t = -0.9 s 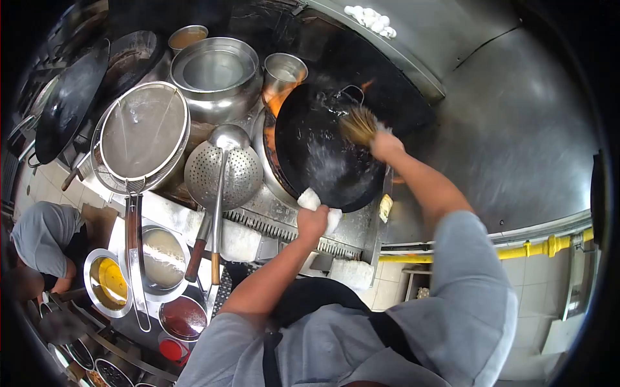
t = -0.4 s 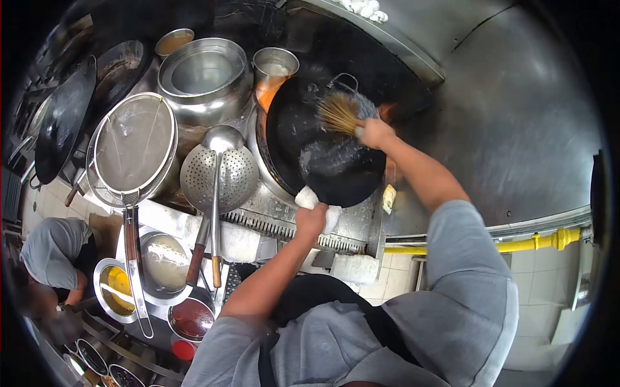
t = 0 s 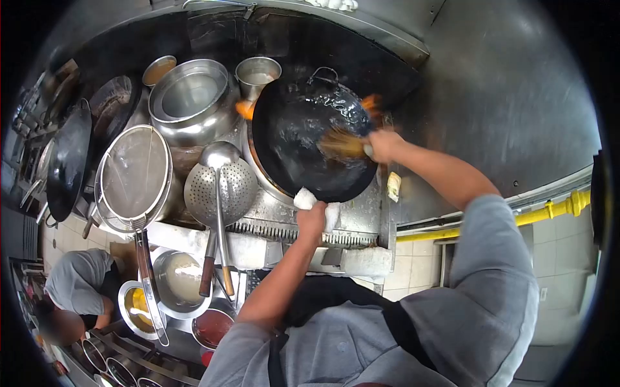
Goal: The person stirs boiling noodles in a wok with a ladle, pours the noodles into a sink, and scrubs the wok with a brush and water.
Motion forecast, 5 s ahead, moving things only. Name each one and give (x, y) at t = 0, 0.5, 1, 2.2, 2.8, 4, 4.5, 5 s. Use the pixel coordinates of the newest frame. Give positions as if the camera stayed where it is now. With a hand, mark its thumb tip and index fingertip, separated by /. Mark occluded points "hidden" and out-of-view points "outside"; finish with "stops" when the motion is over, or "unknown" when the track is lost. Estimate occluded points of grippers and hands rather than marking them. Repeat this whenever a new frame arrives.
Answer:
black wok: (315, 138) (316, 139) (320, 140) (322, 143) (318, 141) (330, 139) (332, 162) (343, 177)
bamboo wok brush: (346, 145) (326, 179) (355, 183) (302, 120) (323, 142) (347, 124) (401, 147) (405, 147)
white cloth: (315, 206) (315, 207) (308, 207) (322, 209) (320, 207) (318, 206) (286, 228) (287, 240)
left hand: (323, 201)/(322, 201) (322, 201)/(321, 204) (314, 202)/(317, 207) (330, 205)/(331, 210) (328, 203)/(328, 208) (325, 198)/(324, 204) (294, 222)/(289, 225) (296, 240)/(286, 237)
right hand: (374, 152)/(362, 142) (361, 190)/(343, 170) (386, 196)/(366, 176) (331, 154)/(328, 145) (350, 162)/(339, 145) (364, 138)/(362, 134) (416, 177)/(410, 153) (416, 174)/(415, 151)

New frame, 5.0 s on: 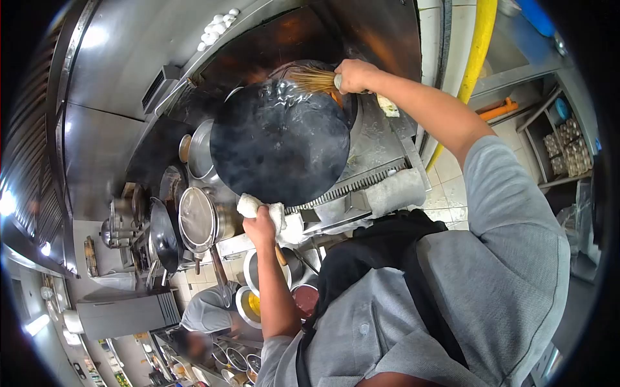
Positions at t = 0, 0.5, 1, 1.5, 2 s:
black wok: (280, 144) (277, 135) (285, 122) (286, 138) (285, 126)
bamboo wok brush: (316, 80) (327, 83) (360, 103) (370, 102) (374, 155)
white cloth: (261, 209) (250, 204) (258, 210) (262, 204) (298, 176)
left hand: (263, 206)/(263, 207) (255, 201)/(251, 200) (268, 212)/(252, 203) (263, 201)/(267, 204) (297, 170)/(306, 174)
right hand: (345, 90)/(337, 71) (352, 96)/(348, 81) (372, 136)/(378, 116) (390, 137)/(399, 114) (403, 185)/(405, 155)

